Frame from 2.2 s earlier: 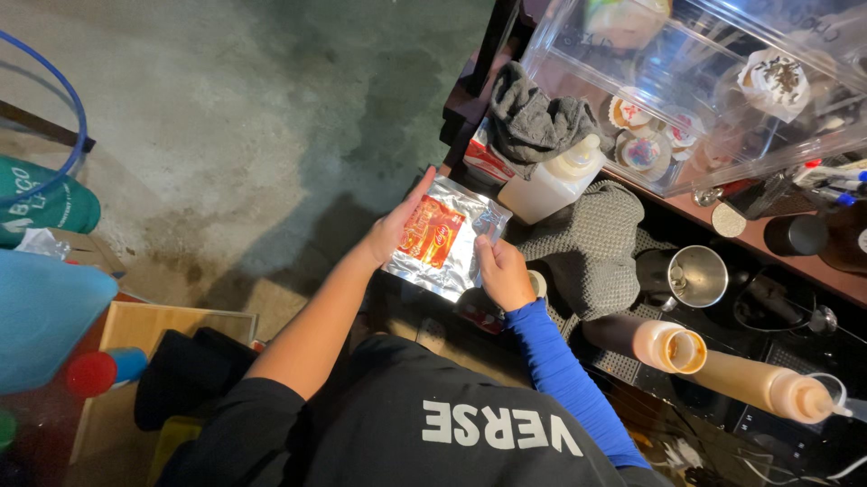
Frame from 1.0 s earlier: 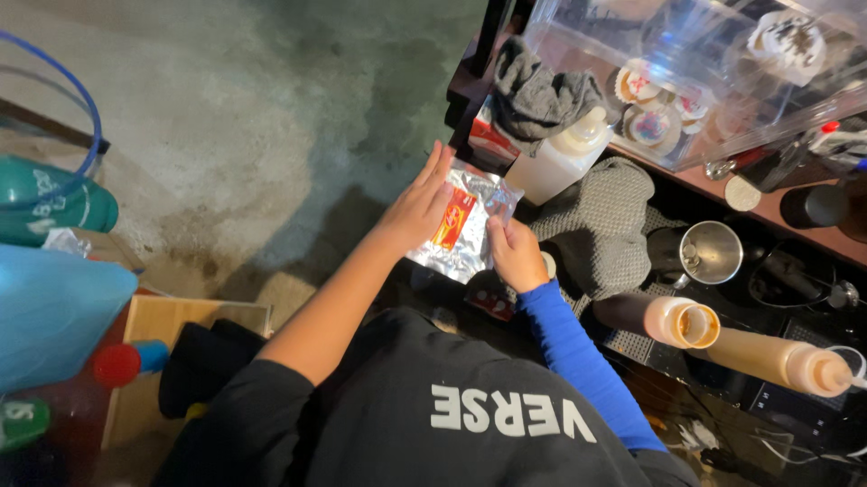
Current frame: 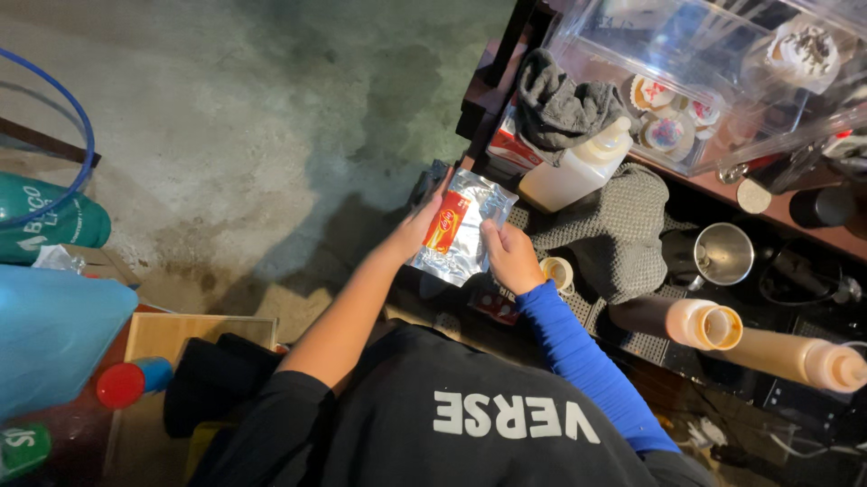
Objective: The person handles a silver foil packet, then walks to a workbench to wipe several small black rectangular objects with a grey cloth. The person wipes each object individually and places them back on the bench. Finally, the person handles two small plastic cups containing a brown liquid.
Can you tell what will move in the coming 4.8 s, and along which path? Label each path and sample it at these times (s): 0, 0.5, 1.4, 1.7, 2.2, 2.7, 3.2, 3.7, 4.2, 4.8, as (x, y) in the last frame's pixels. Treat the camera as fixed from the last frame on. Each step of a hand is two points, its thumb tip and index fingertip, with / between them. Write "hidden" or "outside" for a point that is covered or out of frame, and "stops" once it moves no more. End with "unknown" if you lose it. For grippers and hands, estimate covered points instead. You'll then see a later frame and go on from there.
silver foil syrup pouch with red label: (451, 223) (459, 226) (464, 225) (463, 225) (474, 224) (464, 223) (478, 219) (464, 225) (448, 212) (423, 246)
left hand: (439, 196)/(451, 171) (469, 201)/(460, 158) (440, 188)/(470, 168) (436, 187)/(459, 169) (466, 198)/(463, 164) (452, 188)/(472, 171) (473, 206)/(482, 172) (447, 202)/(469, 181) (378, 200)/(391, 205) (330, 188)/(359, 173)
right hand: (486, 225)/(489, 241) (500, 228)/(502, 242) (490, 229)/(491, 243) (498, 230)/(500, 246) (505, 219)/(510, 243) (496, 216)/(500, 237) (505, 218)/(509, 237) (490, 221)/(495, 236) (466, 214)/(488, 223) (532, 275)/(508, 248)

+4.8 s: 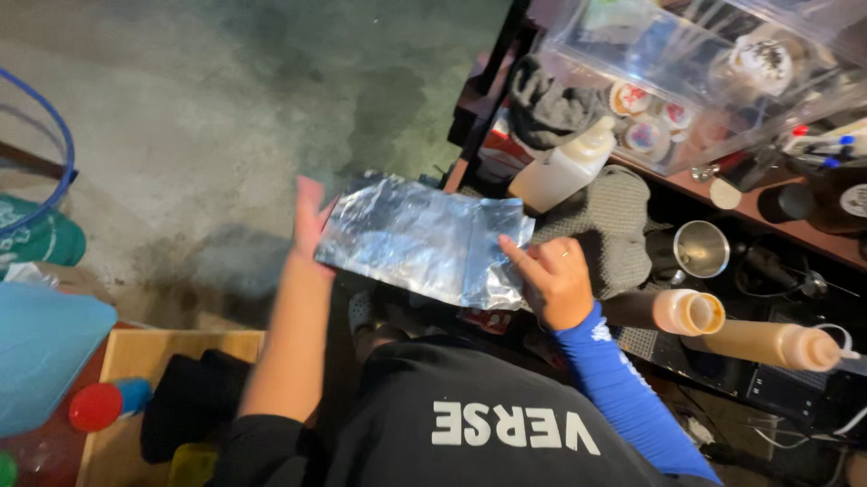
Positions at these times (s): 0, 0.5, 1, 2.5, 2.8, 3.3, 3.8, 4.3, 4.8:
silver foil syrup pouch with red label: (420, 242) (449, 230) (495, 249) (483, 233) (497, 235) (484, 231) (470, 221) (487, 223) (471, 212)
left hand: (327, 190)/(355, 176) (393, 196)/(391, 172) (466, 202)/(427, 168) (449, 182)/(434, 161) (500, 200)/(472, 159) (455, 177)/(456, 156) (412, 169)/(417, 152) (428, 166)/(427, 186) (432, 169)/(431, 189)
right hand: (526, 268)/(503, 240) (530, 255)/(526, 257) (577, 279)/(572, 271) (549, 252)/(542, 240) (565, 252)/(558, 247) (541, 250)/(534, 245) (527, 242)/(523, 249) (565, 229)/(555, 244) (537, 218)/(532, 239)

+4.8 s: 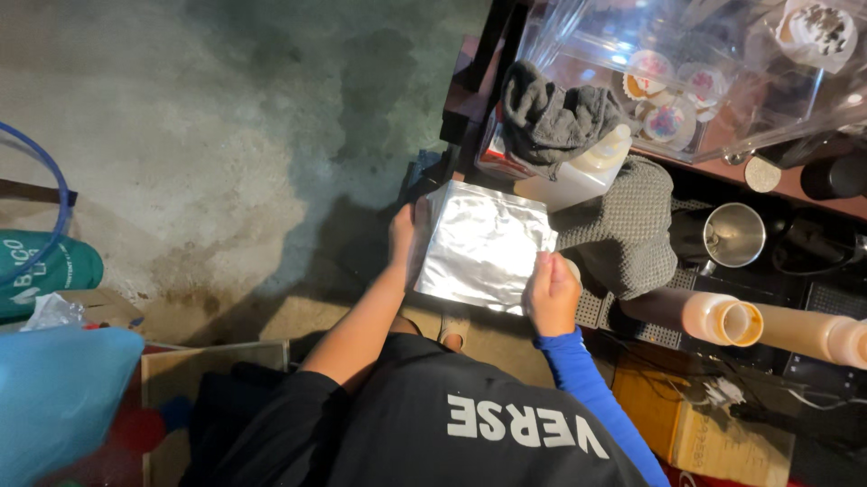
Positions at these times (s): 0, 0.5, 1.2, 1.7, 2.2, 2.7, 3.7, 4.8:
silver foil syrup pouch with red label: (471, 246) (461, 241) (455, 241) (342, 317) outside (751, 390) outside outside
left hand: (424, 200)/(425, 218) (425, 201)/(425, 212) (415, 210)/(427, 219) (69, 278)/(88, 264) outside/(416, 446) (713, 428)/(721, 374) outside outside
right hand: (545, 254)/(539, 274) (514, 244)/(510, 266) (503, 242)/(503, 259) (526, 312)/(521, 305) outside outside outside outside

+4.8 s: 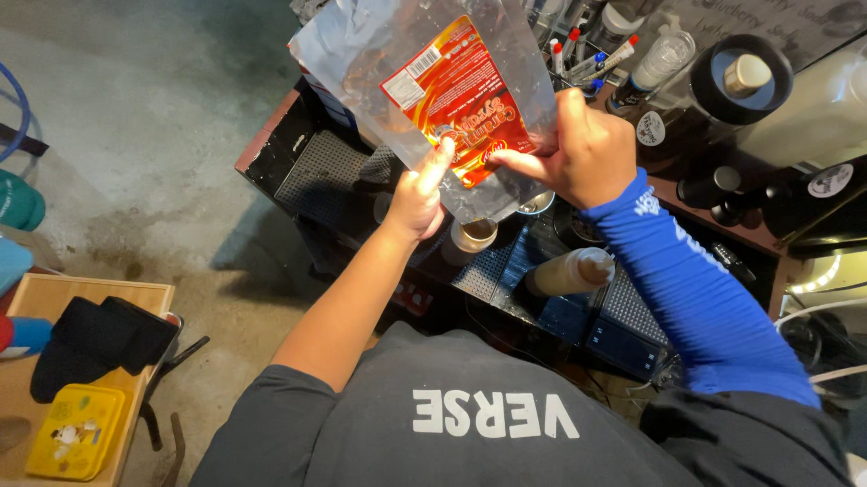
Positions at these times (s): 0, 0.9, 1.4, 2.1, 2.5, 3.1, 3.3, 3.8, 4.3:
silver foil syrup pouch with red label: (433, 97) (456, 109) (451, 103) (449, 112) (444, 111) (456, 118) (450, 116) (437, 108) (434, 107)
left hand: (445, 146)/(469, 131) (459, 146)/(488, 133) (468, 165)/(474, 153) (482, 196)/(482, 191) (480, 198)/(482, 175) (475, 209)/(472, 191) (475, 205)/(475, 177) (457, 165)/(463, 150) (458, 166)/(467, 155)
right hand: (498, 159)/(560, 115) (471, 176)/(541, 59) (487, 170)/(580, 54) (486, 161)/(553, 70) (480, 155)/(548, 71) (484, 152)/(550, 76) (479, 154)/(538, 86) (538, 138)/(566, 156) (509, 169)/(565, 160)

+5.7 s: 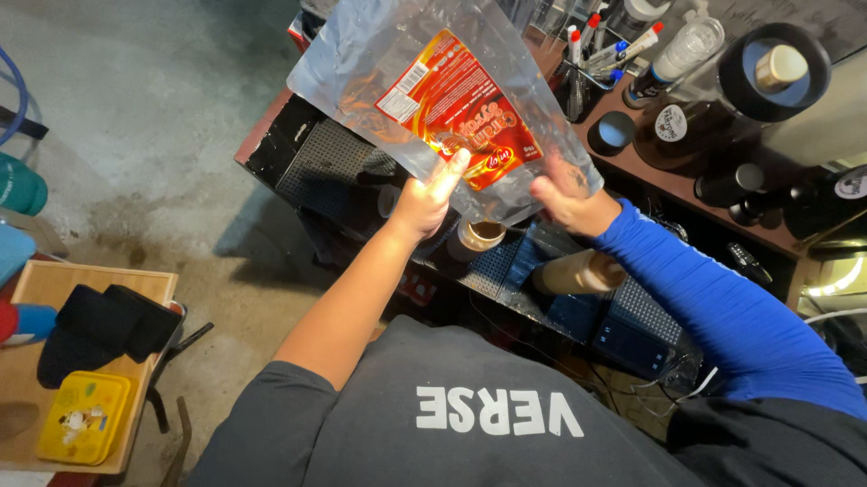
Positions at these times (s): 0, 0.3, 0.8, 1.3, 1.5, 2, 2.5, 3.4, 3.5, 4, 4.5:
left hand: (462, 157)/(472, 135) (464, 161)/(476, 143) (463, 158)/(469, 140) (486, 181)/(482, 151) (485, 189)/(487, 156) (476, 192)/(479, 173) (482, 203)/(482, 186) (493, 193)/(500, 175) (493, 192)/(498, 173) (493, 182)/(500, 169) (491, 186)/(493, 168)
right hand: (536, 181)/(529, 148) (515, 193)/(511, 179) (510, 198)/(505, 188) (513, 195)/(509, 182) (511, 195)/(503, 178) (511, 195)/(510, 178) (511, 192)/(505, 181) (511, 197)/(507, 178) (511, 196)/(507, 178) (510, 197)/(504, 186) (497, 201)/(489, 195)

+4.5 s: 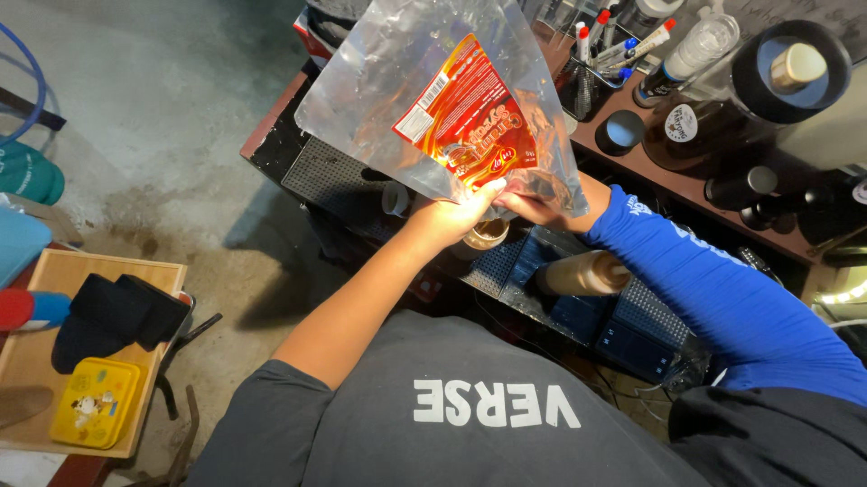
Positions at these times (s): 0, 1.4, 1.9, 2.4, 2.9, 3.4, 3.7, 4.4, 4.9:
silver foil syrup pouch with red label: (447, 100) (437, 97) (439, 91) (448, 97) (434, 92) (419, 89) (429, 91) (469, 113) (441, 109)
left hand: (495, 185)/(497, 167) (483, 197)/(481, 193) (485, 190)/(490, 182) (489, 197)/(497, 191) (483, 191)/(483, 190) (481, 188)/(483, 167) (487, 189)/(497, 178) (489, 199)/(503, 183) (488, 202)/(504, 192)
right hand: (500, 201)/(492, 195) (505, 195)/(500, 195) (499, 199)/(488, 189) (490, 205)/(479, 188) (540, 184)/(532, 150) (566, 148)/(556, 136) (522, 176)/(511, 162) (497, 205)/(486, 184) (504, 215)/(492, 198)

